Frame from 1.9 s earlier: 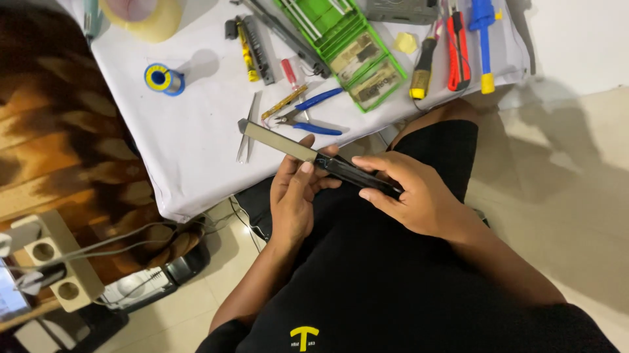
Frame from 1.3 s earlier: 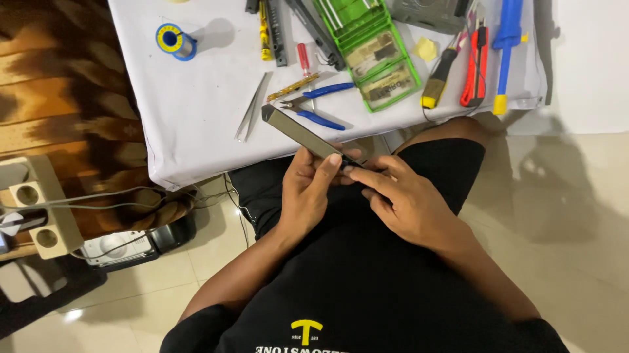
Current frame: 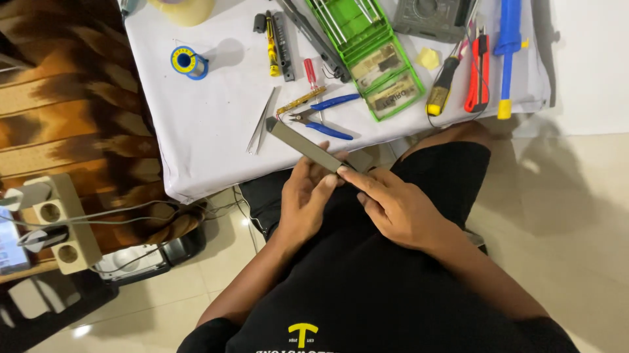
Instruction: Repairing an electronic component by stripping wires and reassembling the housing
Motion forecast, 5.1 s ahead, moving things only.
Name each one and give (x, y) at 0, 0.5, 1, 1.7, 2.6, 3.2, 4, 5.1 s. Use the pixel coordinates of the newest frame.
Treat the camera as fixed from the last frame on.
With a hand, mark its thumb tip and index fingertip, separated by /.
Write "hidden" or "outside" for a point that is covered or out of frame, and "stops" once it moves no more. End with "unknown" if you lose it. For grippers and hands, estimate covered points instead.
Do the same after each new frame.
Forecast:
hair straightener arm with beige plate: (340, 168) (351, 165) (367, 166) (293, 169) (304, 151) (332, 140) (329, 148) (348, 153)
narrow orange circuit board with wires: (301, 100) (301, 100) (301, 100) (301, 100) (348, 121) (398, 155) (422, 188) (410, 174)
left hand: (332, 175)/(332, 151) (344, 179)/(336, 174) (372, 176)/(369, 153) (293, 171)/(295, 153) (299, 156)/(300, 131) (325, 142)/(329, 116) (328, 155)/(327, 126) (361, 171)/(348, 135)
right hand: (364, 196)/(342, 168) (367, 193)/(348, 168) (387, 195)/(368, 165) (341, 119)/(338, 110) (370, 141)/(362, 132) (432, 157)/(426, 141) (405, 162)/(408, 142) (396, 175)/(398, 162)

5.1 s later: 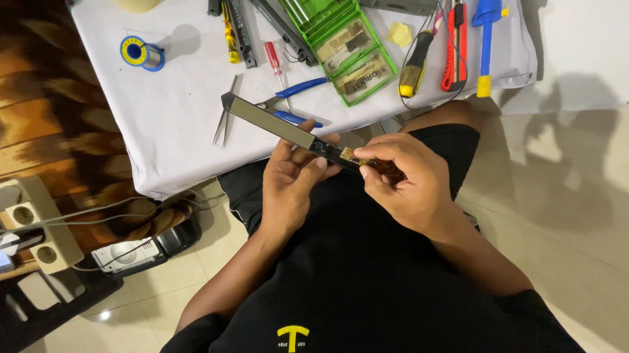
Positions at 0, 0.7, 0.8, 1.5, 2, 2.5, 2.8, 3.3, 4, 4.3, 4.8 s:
hair straightener arm with beige plate: (311, 142) (308, 149) (308, 150) (292, 154) (277, 150) (278, 150) (277, 150) stops
narrow orange circuit board with wires: (371, 163) (318, 157) (318, 158) (317, 159) (316, 156) (317, 155) (319, 154) (321, 156) (319, 161) stops
left hand: (325, 160)/(311, 123) (324, 166)/(311, 127) (325, 166)/(312, 129) (311, 163)/(300, 137) (294, 155)/(282, 135) (298, 156)/(280, 136) (304, 157)/(279, 134) stops
right hand: (358, 165)/(358, 151) (330, 160)/(326, 156) (330, 160)/(325, 157) (326, 180)/(328, 152) (363, 180)/(370, 151) (356, 172)/(355, 163) (363, 169)/(361, 165) (367, 169)/(362, 168) (351, 181)/(351, 170) (345, 182)/(340, 173) (349, 176)/(333, 172)

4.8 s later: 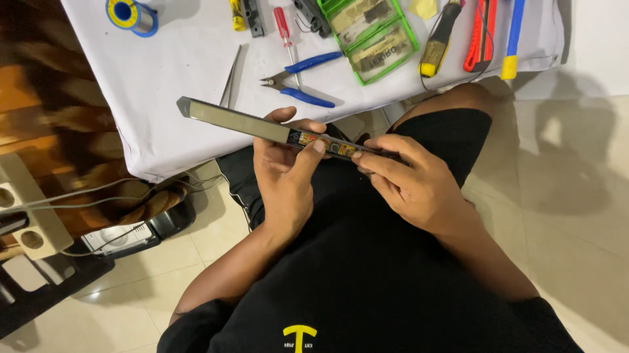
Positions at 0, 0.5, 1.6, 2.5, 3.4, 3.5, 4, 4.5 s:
hair straightener arm with beige plate: (289, 135) (289, 126) (292, 123) (225, 134) (237, 138) (249, 135) (290, 124) (285, 120)
narrow orange circuit board with wires: (333, 147) (333, 142) (332, 141) (271, 146) (282, 152) (293, 150) (331, 147) (322, 139)
dark gray plastic control panel cover: (253, 12) (253, 12) (253, 12) (253, 12) (275, 22) (293, 38) (355, 83) (347, 88)
left hand: (323, 142)/(290, 112) (334, 141)/(287, 103) (338, 143)/(283, 98) (272, 146)/(204, 109) (282, 151)/(220, 115) (291, 149)/(231, 111) (331, 143)/(273, 99) (325, 140)/(269, 94)
right hand: (370, 162)/(354, 157) (366, 159)/(351, 152) (365, 163)/(351, 155) (307, 121)/(305, 93) (294, 31)/(291, 25) (316, 40)/(313, 31) (374, 78)/(366, 71) (369, 95)/(366, 88)

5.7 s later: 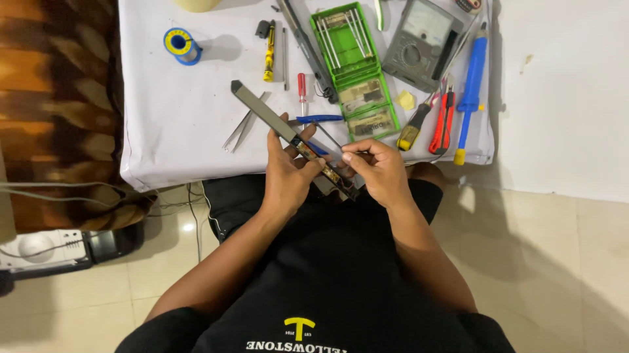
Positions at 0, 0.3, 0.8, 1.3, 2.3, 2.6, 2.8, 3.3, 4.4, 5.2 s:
hair straightener arm with beige plate: (295, 138) (293, 140) (296, 143) (299, 144) (298, 148) (306, 150) (308, 152) (309, 150) (303, 150) (288, 150)
narrow orange circuit board with wires: (320, 164) (318, 163) (322, 167) (327, 171) (329, 172) (334, 179) hidden hidden hidden hidden
dark gray plastic control panel cover: (337, 145) (342, 145) (364, 149) (378, 153) (362, 172) (366, 177) (358, 179) (345, 178) (331, 176) (323, 177)
left hand: (321, 163)/(285, 119) (320, 164)/(282, 120) (325, 167)/(287, 122) (332, 171)/(292, 122) (331, 174)/(294, 120) (337, 178)/(297, 120) (339, 179)/(298, 122) (339, 180)/(294, 125) (333, 184)/(287, 123) (319, 175)/(273, 123)
right hand: (346, 156)/(346, 148) (342, 157)/(344, 150) (358, 158)/(360, 152) (371, 165)/(373, 159) (365, 182)/(365, 178) (365, 187)/(364, 183) (359, 189)/(357, 186) (354, 189)/(350, 186) (345, 185)/(336, 180) (342, 195)/(355, 170)

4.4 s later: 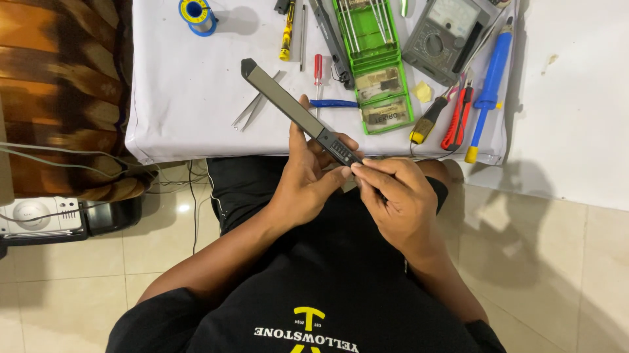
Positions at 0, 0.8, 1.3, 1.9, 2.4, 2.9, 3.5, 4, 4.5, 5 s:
hair straightener arm with beige plate: (320, 132) (305, 131) (296, 132) (287, 125) (285, 131) (292, 165) (304, 144) (307, 138) (312, 131) (338, 135)
dark gray plastic control panel cover: (352, 160) (342, 159) (335, 158) (330, 152) (329, 155) (335, 178) (333, 169) (329, 170) (331, 169) (357, 172)
left hand: (347, 171)/(305, 103) (335, 159)/(291, 102) (331, 156)/(285, 101) (322, 147)/(277, 95) (319, 152)/(278, 102) (337, 180)/(305, 139) (332, 163)/(301, 108) (320, 153)/(307, 107) (326, 152)/(321, 109) (333, 127)/(339, 100)
right hand: (361, 172)/(353, 165) (357, 181)/(373, 156) (368, 193)/(378, 167) (388, 180)/(384, 178) (390, 184)/(392, 187) (375, 190)/(381, 175) (359, 198)/(361, 197) (350, 199)/(354, 202) (343, 198)/(340, 201) (370, 199)/(363, 200)

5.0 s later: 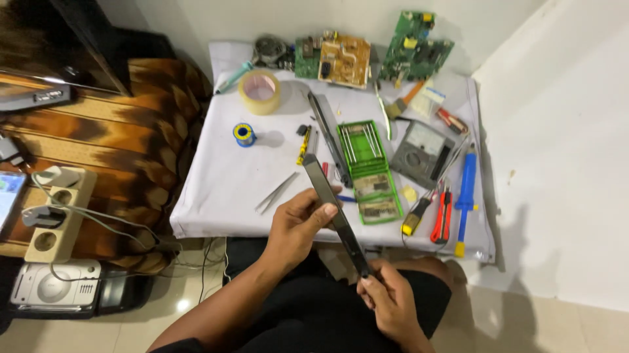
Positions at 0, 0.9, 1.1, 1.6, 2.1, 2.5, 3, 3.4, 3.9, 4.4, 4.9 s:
hair straightener arm with beige plate: (338, 217) (338, 220) (345, 225) (357, 212) (356, 211) (323, 212) (268, 201) (242, 203) (267, 199) (328, 214) (383, 242)
dark gray plastic control panel cover: (353, 247) (343, 248) (347, 253) (366, 247) (367, 241) (336, 239) (283, 226) (246, 233) (268, 235) (317, 246) (367, 269)
long silver screwdriver bit: (316, 145) (316, 145) (316, 145) (316, 145) (316, 145) (316, 145) (316, 145) (316, 145) (313, 144) (416, 229) (438, 267)
left hand: (333, 208)/(338, 190) (323, 208)/(319, 185) (331, 208)/(323, 183) (351, 208)/(363, 194) (371, 254)/(379, 226) (335, 232)/(348, 222) (281, 218)/(288, 207) (246, 220)/(256, 206) (269, 223)/(281, 207) (324, 232)/(338, 223) (378, 258)/(387, 259)
right hand: (366, 275)/(360, 277) (365, 276)/(353, 281) (369, 278)/(357, 282) (372, 272)/(363, 271) (372, 268)/(361, 266) (349, 265)/(337, 265) (316, 251)/(313, 238) (319, 176)/(320, 170) (313, 159)/(321, 153) (401, 226)/(400, 219) (425, 266)/(426, 260)

